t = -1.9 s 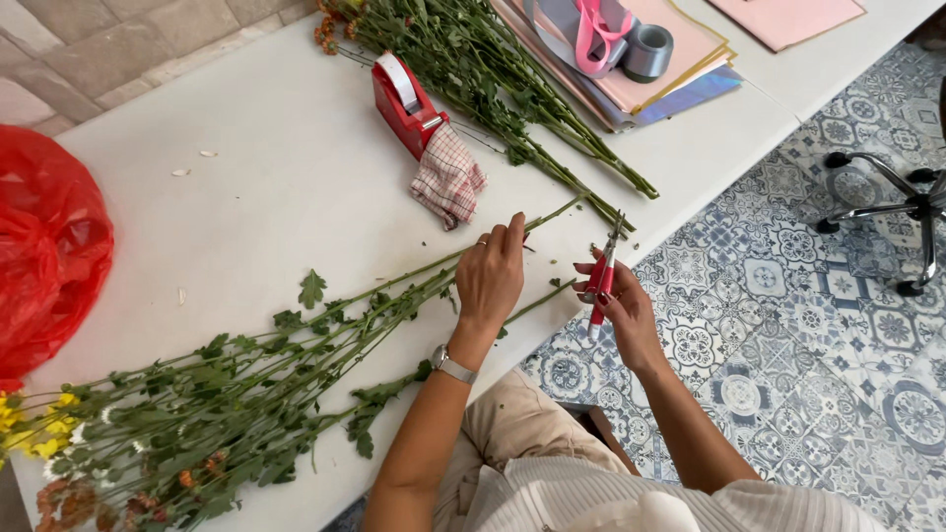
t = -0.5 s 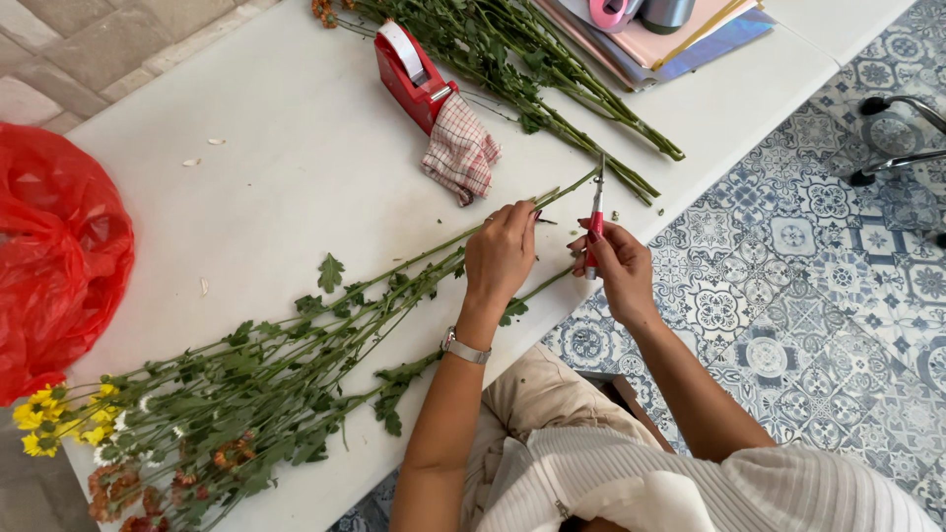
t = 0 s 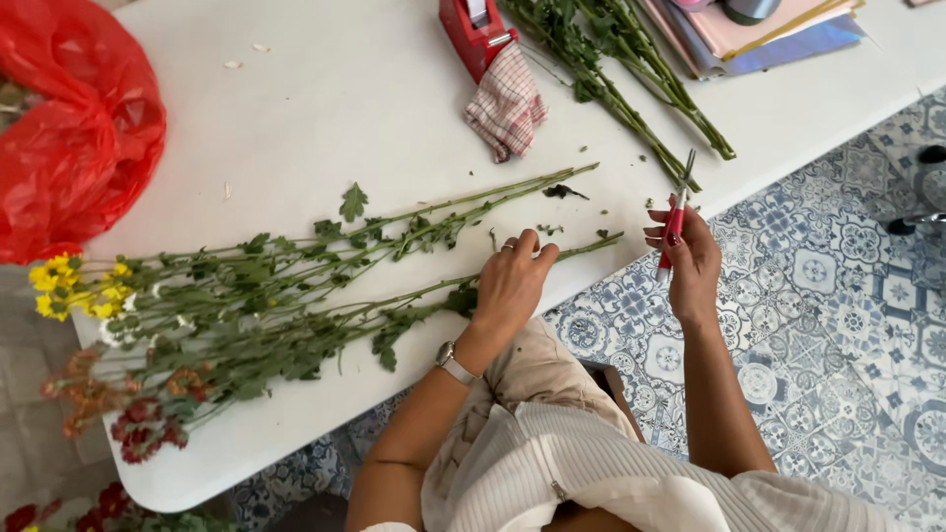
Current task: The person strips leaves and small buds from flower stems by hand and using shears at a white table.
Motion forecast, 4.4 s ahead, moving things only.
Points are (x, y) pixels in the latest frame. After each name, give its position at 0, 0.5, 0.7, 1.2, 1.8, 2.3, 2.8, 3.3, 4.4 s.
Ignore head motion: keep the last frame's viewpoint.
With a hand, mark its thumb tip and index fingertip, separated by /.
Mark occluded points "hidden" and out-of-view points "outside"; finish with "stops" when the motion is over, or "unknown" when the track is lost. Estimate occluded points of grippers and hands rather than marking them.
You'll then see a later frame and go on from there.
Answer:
red-handled shears: (677, 216) (613, 178) (609, 191) stops
white flower stem: (355, 254) (355, 254) (345, 265) (343, 254) (351, 216) (373, 160) (367, 141) (304, 227) (286, 231)
left hand: (540, 255)/(544, 256) (408, 253)/(403, 236) (362, 276)/(348, 258) (327, 263)/(330, 252) (243, 284)/(207, 294) (346, 254)/(331, 243) (327, 235)/(308, 193) (268, 235)/(273, 217) (244, 236)/(250, 224)
right hand: (668, 240)/(670, 201) (610, 208)/(649, 166) (593, 207)/(631, 164) (463, 228)/(454, 218) (514, 200)/(503, 196) (524, 171)/(514, 160) (567, 190)/(554, 194) (492, 231)/(486, 223) (481, 227)/(480, 219)

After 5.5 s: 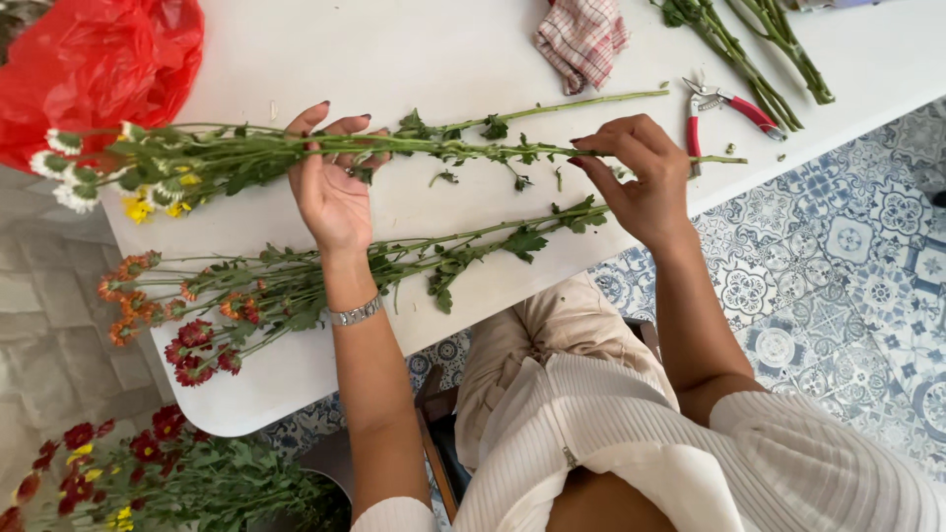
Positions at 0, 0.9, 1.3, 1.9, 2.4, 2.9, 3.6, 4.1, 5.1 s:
red-handled shears: (715, 109) (715, 109) (715, 109) (715, 109) (715, 109) (720, 105) (785, 113) (766, 111) (726, 102)
white flower stem: (384, 145) (382, 147) (407, 143) (440, 174) (458, 175) (451, 172) (451, 174) (442, 175) (419, 223)
left hand: (308, 144)/(317, 110) (292, 156)/(307, 108) (217, 177)/(171, 190) (548, 149)/(544, 146) (542, 144)/(549, 140) (544, 144)/(538, 137) (538, 133)/(537, 130) (545, 135)/(536, 134) (524, 208)/(533, 193)
right hand: (579, 151)/(577, 142) (570, 148)/(573, 145) (583, 153)/(583, 146) (670, 115)/(681, 96) (674, 158)/(741, 99) (678, 160)/(736, 96) (720, 171)/(739, 93) (711, 161)/(728, 95) (693, 144)/(747, 99)

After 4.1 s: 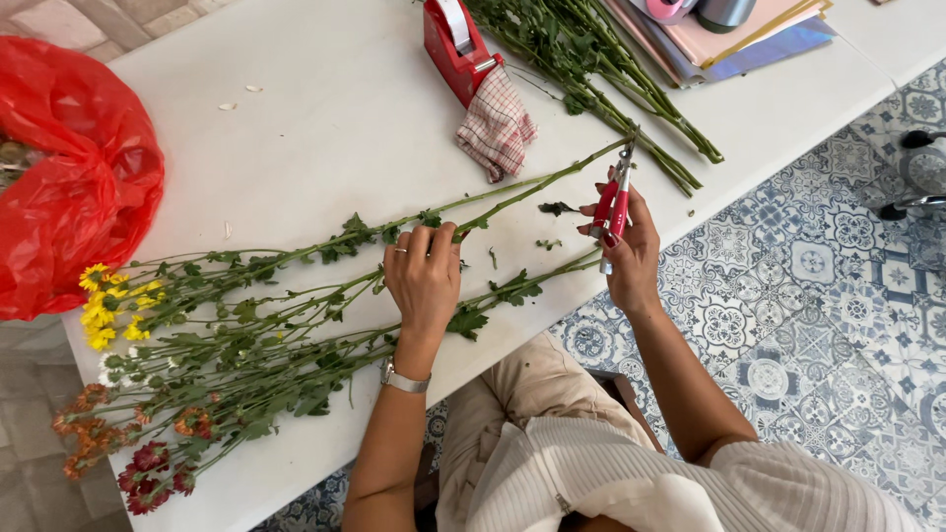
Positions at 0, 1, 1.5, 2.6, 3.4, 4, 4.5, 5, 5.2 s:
red-handled shears: (613, 205) (609, 186) (612, 193) (612, 193) (612, 193) (612, 193) (606, 170) (635, 201) (616, 210)
white flower stem: (370, 278) (365, 317) (342, 320) stops
yellow flower stem: (340, 241) (340, 241) (340, 241) (317, 267) (365, 285) (361, 258) (356, 266) stops
left hand: (459, 230)/(453, 230) (463, 290)/(468, 277) (435, 309)/(425, 288) (339, 297)/(338, 261) (398, 333)/(325, 361) (439, 221)/(444, 214) stops
right hand: (604, 238)/(615, 176) (605, 214)/(645, 171) (550, 208)/(560, 161) (518, 228)/(513, 240) (498, 243)/(491, 245) (614, 174)/(636, 149) (592, 206)/(639, 162) (629, 239)/(629, 185) (607, 244)/(611, 188)

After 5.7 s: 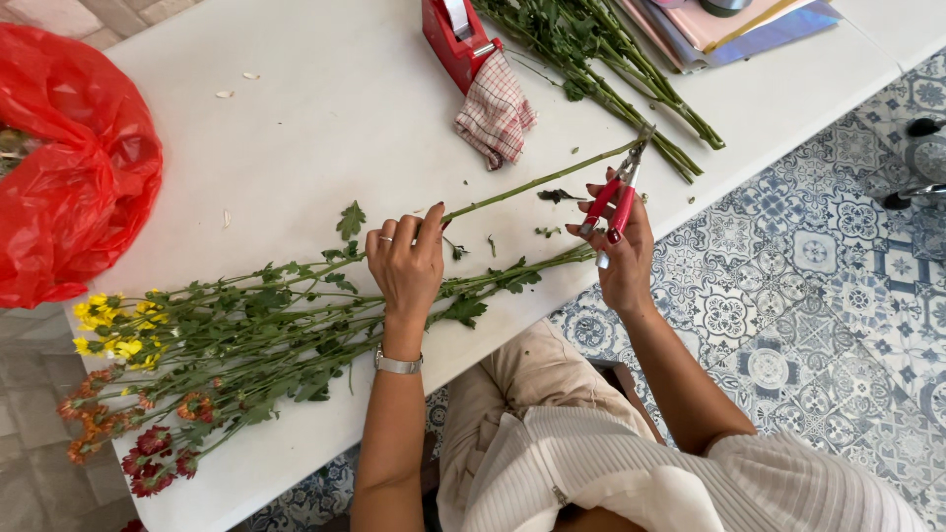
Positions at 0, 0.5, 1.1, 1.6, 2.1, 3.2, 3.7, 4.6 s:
red-handled shears: (615, 198) (608, 196) (602, 196) (606, 196) (631, 175) (592, 168) stops
yellow flower stem: (358, 256) (361, 256) (362, 257) (362, 257) (351, 260) (323, 302) hidden hidden
bunch of flower stems: (343, 332) (343, 332) (343, 332) (343, 332) (343, 332) (335, 328) (323, 334) (314, 330)
left hand: (435, 217)/(442, 207) (441, 219)/(446, 210) (440, 220)/(447, 210) (442, 220)/(446, 210) (446, 225)/(448, 223) (441, 268)/(452, 272) (367, 337)/(366, 314) (311, 390)/(274, 405)
right hand: (607, 233)/(610, 177) (597, 225)/(603, 180) (586, 221)/(602, 182) (589, 224)/(604, 188) (619, 219)/(662, 167) (529, 265)/(517, 256) (517, 266)/(504, 260) (473, 299)/(471, 282)

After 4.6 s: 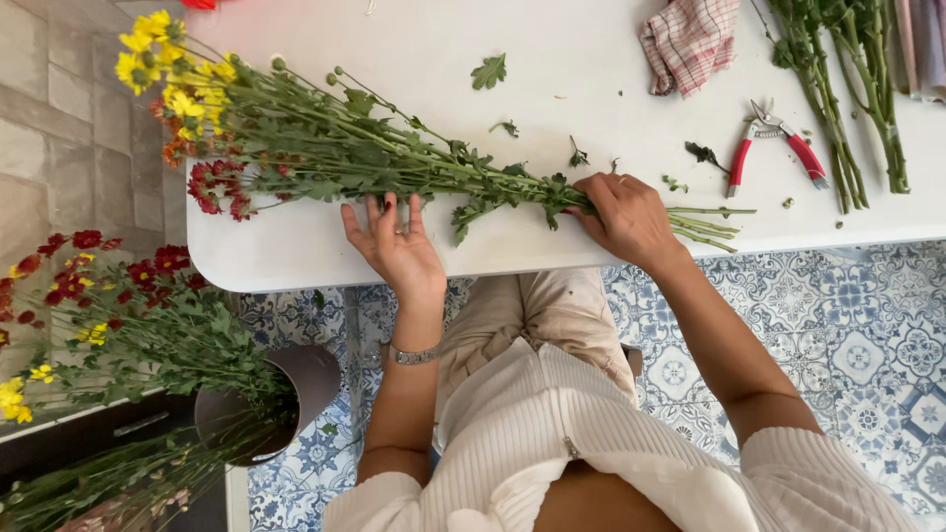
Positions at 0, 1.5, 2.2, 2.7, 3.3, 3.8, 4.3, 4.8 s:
bunch of flower stems: (406, 160) (505, 8) (505, 42) (495, 52) (483, 45) (486, 39) (502, 49) (498, 37)
left hand: (391, 208)/(349, 204) (538, 56)/(495, 56) (509, 51)/(510, 37) (515, 57)/(498, 49) (511, 60)/(504, 61) (507, 57)/(510, 57) (524, 154)/(528, 146) (535, 150)/(550, 170)
right hand: (572, 208)/(581, 191) (534, 111)/(531, 100) (553, 171)/(539, 143) (481, 286)/(497, 239) (493, 277)/(491, 228) (509, 201)/(500, 205) (524, 194)/(513, 204) (522, 203)/(506, 210)

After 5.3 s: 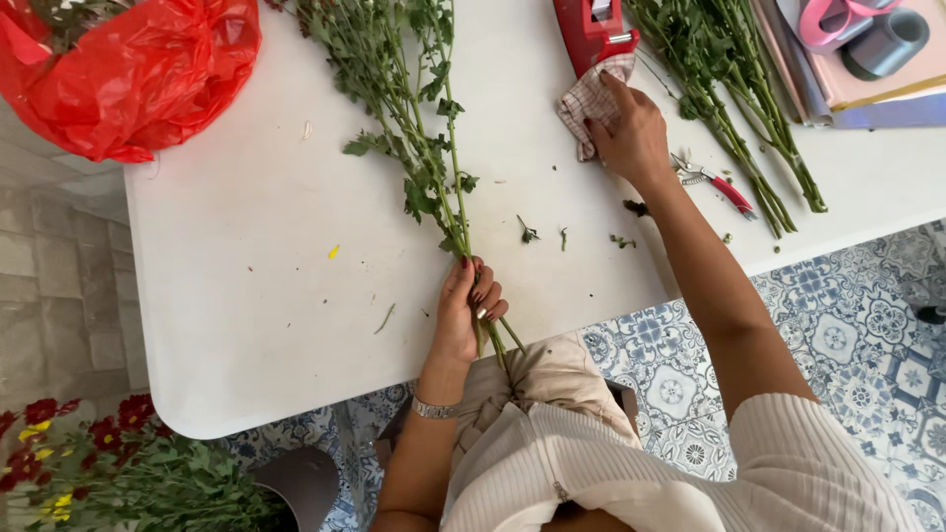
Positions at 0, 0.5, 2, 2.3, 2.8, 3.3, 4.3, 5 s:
checkered cloth: (591, 106) (610, 156) stops
bunch of flower stems: (414, 140) (406, 136) (403, 130) (405, 129) (410, 130) (408, 129) (404, 150) (431, 187)
strip of clear tape: hidden hidden (617, 32) (622, 28) (622, 43) (611, 50) (610, 101) (456, 280)
left hand: (469, 261)/(480, 275) (465, 262)/(476, 279) (462, 262)/(471, 280) (461, 261)/(470, 276) (461, 259)/(469, 276) (459, 261)/(466, 276) (453, 261)/(465, 271) (466, 287)/(469, 277)
right hand: (594, 124)/(606, 76) (639, 72)/(639, 51) (634, 8)/(644, 17) (646, 28)/(650, 35) (621, 48)/(633, 70) (611, 59)/(619, 83) (608, 98)/(610, 113) (461, 271)/(489, 276)

